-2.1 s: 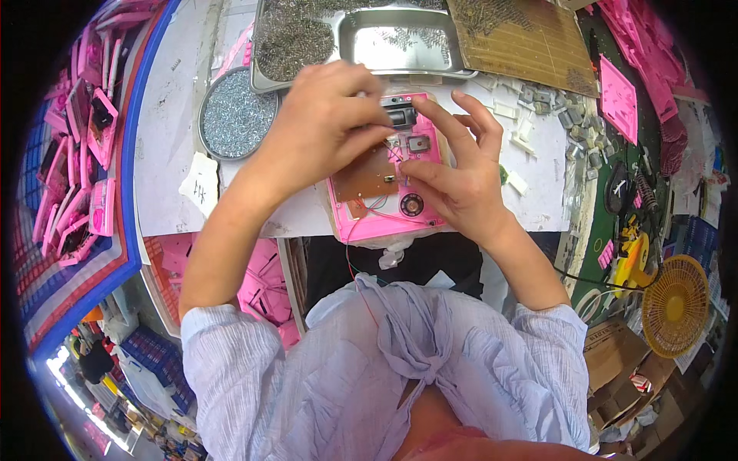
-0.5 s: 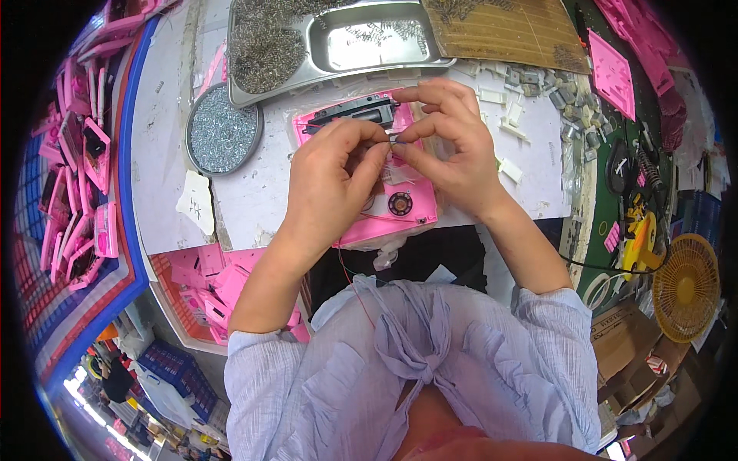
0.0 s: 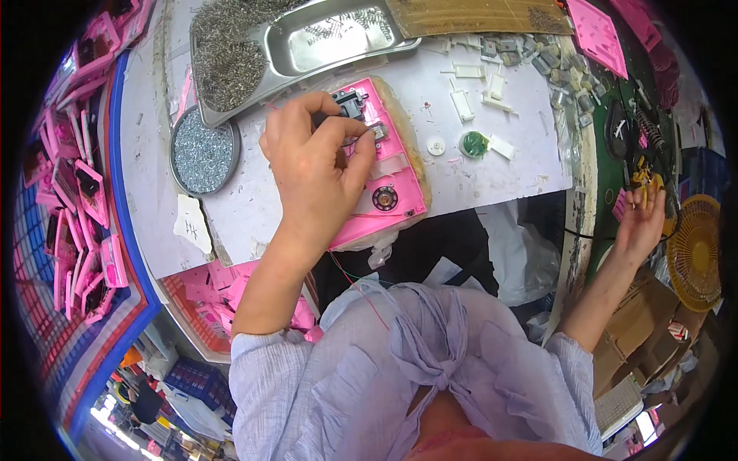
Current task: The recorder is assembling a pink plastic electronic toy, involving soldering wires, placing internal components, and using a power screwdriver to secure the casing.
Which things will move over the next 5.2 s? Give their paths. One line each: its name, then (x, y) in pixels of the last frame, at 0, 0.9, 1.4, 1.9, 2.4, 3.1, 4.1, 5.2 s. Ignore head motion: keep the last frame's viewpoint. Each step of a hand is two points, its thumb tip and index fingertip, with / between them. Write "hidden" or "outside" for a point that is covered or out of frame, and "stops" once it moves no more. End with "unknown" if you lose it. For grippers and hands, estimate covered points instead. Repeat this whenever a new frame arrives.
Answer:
black soldering iron: (653, 165) (479, 179) (473, 176) (474, 190) (484, 187) (491, 190) (472, 195) (484, 194)
left hand: (365, 138)/(359, 133) (370, 137)/(364, 131) (366, 139)/(362, 132) (368, 138)/(362, 133) (367, 138)/(363, 131) (368, 141)/(363, 132) (371, 152)/(368, 141) (374, 153)/(369, 140)
right hand: (659, 190)/(654, 185) (454, 184)/(469, 162) (449, 182)/(464, 157) (449, 194)/(467, 174) (463, 192)/(482, 170) (467, 193)/(489, 173) (448, 200)/(463, 178) (461, 199)/(479, 178)

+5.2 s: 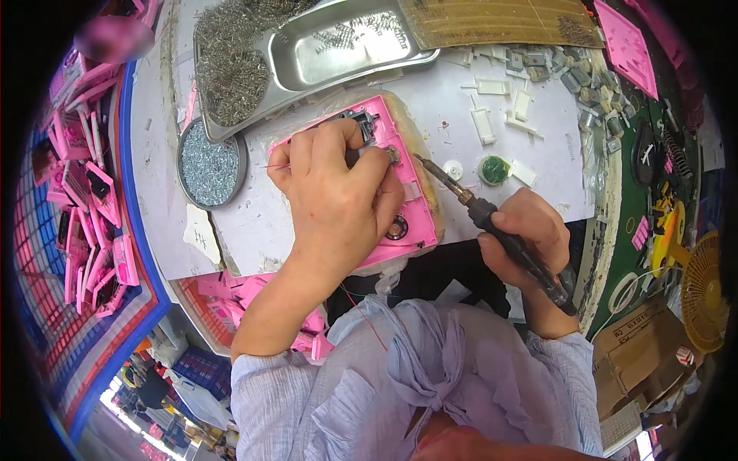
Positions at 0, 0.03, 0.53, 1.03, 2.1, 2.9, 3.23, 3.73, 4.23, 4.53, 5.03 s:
black soldering iron: (499, 230) (500, 230) (506, 230) (483, 208) (378, 121) (458, 191) (435, 221) (430, 219) (453, 173) (405, 132) (362, 141)
left hand: (384, 177)/(379, 164) (384, 177)/(379, 164) (376, 186)/(354, 149) (332, 165)/(333, 153) (341, 159)/(344, 155) (335, 171)/(325, 170) (335, 169)/(325, 168) (335, 169)/(323, 169) (336, 167)/(326, 168) (336, 168)/(324, 170) (339, 173)/(324, 172)
right hand: (475, 232)/(495, 215) (476, 232)/(496, 215) (480, 230)/(503, 213) (460, 213)/(482, 184) (354, 151)/(341, 92) (432, 199)/(447, 167) (424, 219)/(420, 208) (419, 214)/(411, 207) (429, 189)/(425, 151) (384, 145)/(343, 104) (358, 144)/(304, 119)

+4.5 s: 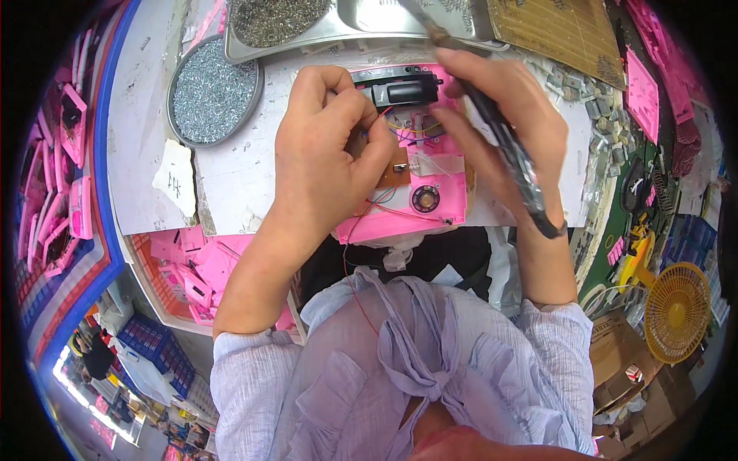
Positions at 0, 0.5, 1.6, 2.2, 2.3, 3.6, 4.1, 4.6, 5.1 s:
black soldering iron: (484, 106) (434, 100) (489, 196) (481, 197) (480, 199) (520, 214) (510, 143) (521, 161) (556, 216)
left hand: (377, 123)/(365, 121) (380, 128)/(365, 123) (376, 116)/(366, 116) (378, 116)/(368, 114) (377, 114)/(368, 114) (381, 127)/(372, 114) (417, 163)/(420, 153) (426, 174)/(434, 162) (415, 177)/(420, 168)
right hand: (446, 112)/(440, 56) (420, 102)/(381, 56) (464, 179)/(461, 161) (457, 185)/(454, 166) (460, 185)/(455, 167) (504, 204)/(508, 188) (470, 162)/(496, 105) (480, 174)/(510, 126) (531, 221)/(544, 189)

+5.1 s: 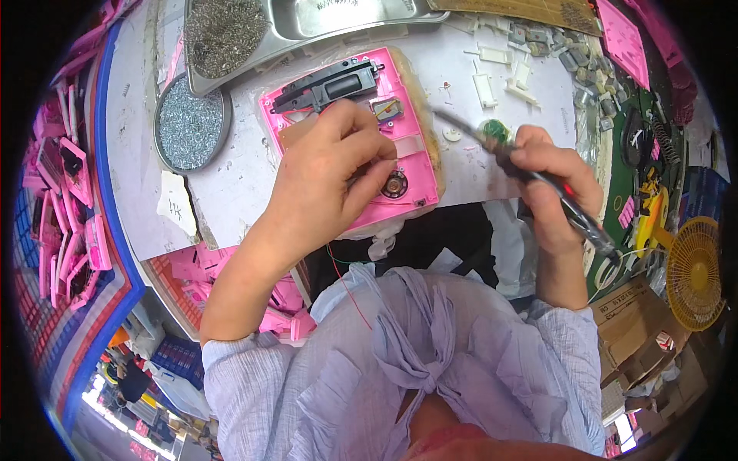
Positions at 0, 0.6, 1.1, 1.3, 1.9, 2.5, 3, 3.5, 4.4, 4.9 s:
black soldering iron: (533, 180) (504, 212) (499, 214) (494, 219) (514, 215) (502, 219) (513, 210) (556, 210) (675, 170) (675, 170)
left hand: (380, 164)/(382, 155) (380, 174)/(385, 164) (383, 179)/(382, 166) (382, 179)/(381, 166) (379, 179)/(390, 164) (377, 184)/(393, 166) (376, 185)/(391, 167) (380, 194)/(399, 174) (342, 192)/(335, 160) (353, 191)/(371, 164)
right hand: (507, 189)/(512, 152) (484, 215)/(481, 194) (477, 215)/(474, 195) (480, 219)/(478, 200) (500, 220)/(504, 197) (481, 220)/(482, 200) (499, 215)/(499, 191) (554, 215)/(555, 186) (676, 180)/(671, 177) (443, 122)/(450, 109)

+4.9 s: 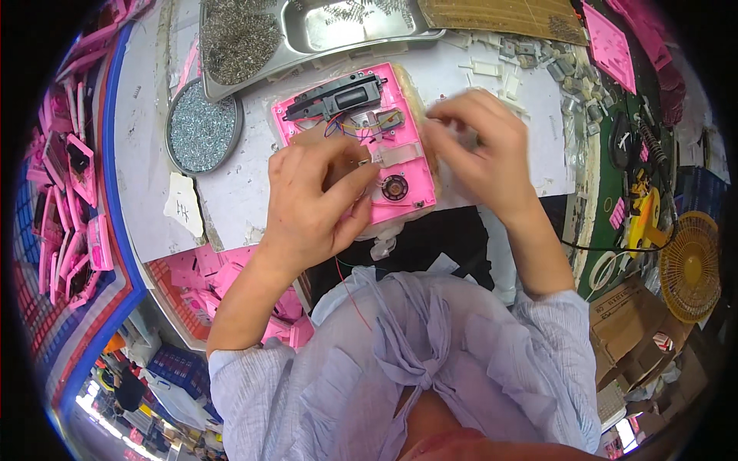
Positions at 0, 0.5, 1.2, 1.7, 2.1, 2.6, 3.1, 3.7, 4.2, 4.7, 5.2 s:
pink plastic back cover: (609, 47) (609, 47) (609, 47) (606, 47) (667, 58) (284, 89) (363, 147) (356, 151) (364, 147) (366, 144) (369, 142)
left hand: (355, 196)/(372, 170) (374, 142)/(381, 123) (369, 113)/(369, 97) (365, 114)/(365, 89) (352, 91)/(331, 48) (279, 114)/(280, 77) (339, 163)/(288, 107) (328, 192)/(293, 152) (343, 234)/(305, 157) stops
right hand: (437, 131)/(443, 119) (403, 122)/(418, 115) (417, 110)/(430, 101) (614, 66)/(612, 57) unknown

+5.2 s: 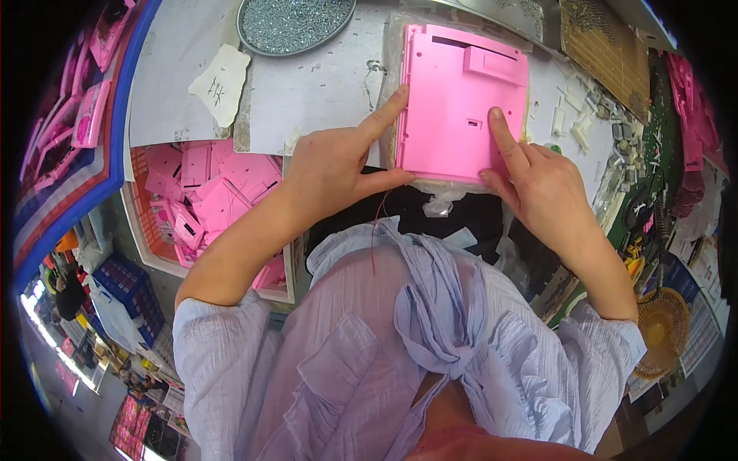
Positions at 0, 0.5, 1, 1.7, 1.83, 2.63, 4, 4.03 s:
left hand: (397, 177)/(404, 90) (283, 31)/(275, 31) (282, 27)/(277, 28) (418, 51)/(399, 47) (415, 52)/(397, 48) (504, 147)/(486, 149) outside outside
right hand: (488, 174)/(492, 109) (496, 160)/(502, 121) (303, 2)/outside (512, 15)/(510, 5) (540, 52)/(541, 44) (515, 174)/(534, 162) (509, 123)/(515, 106) (509, 124)/(515, 106)

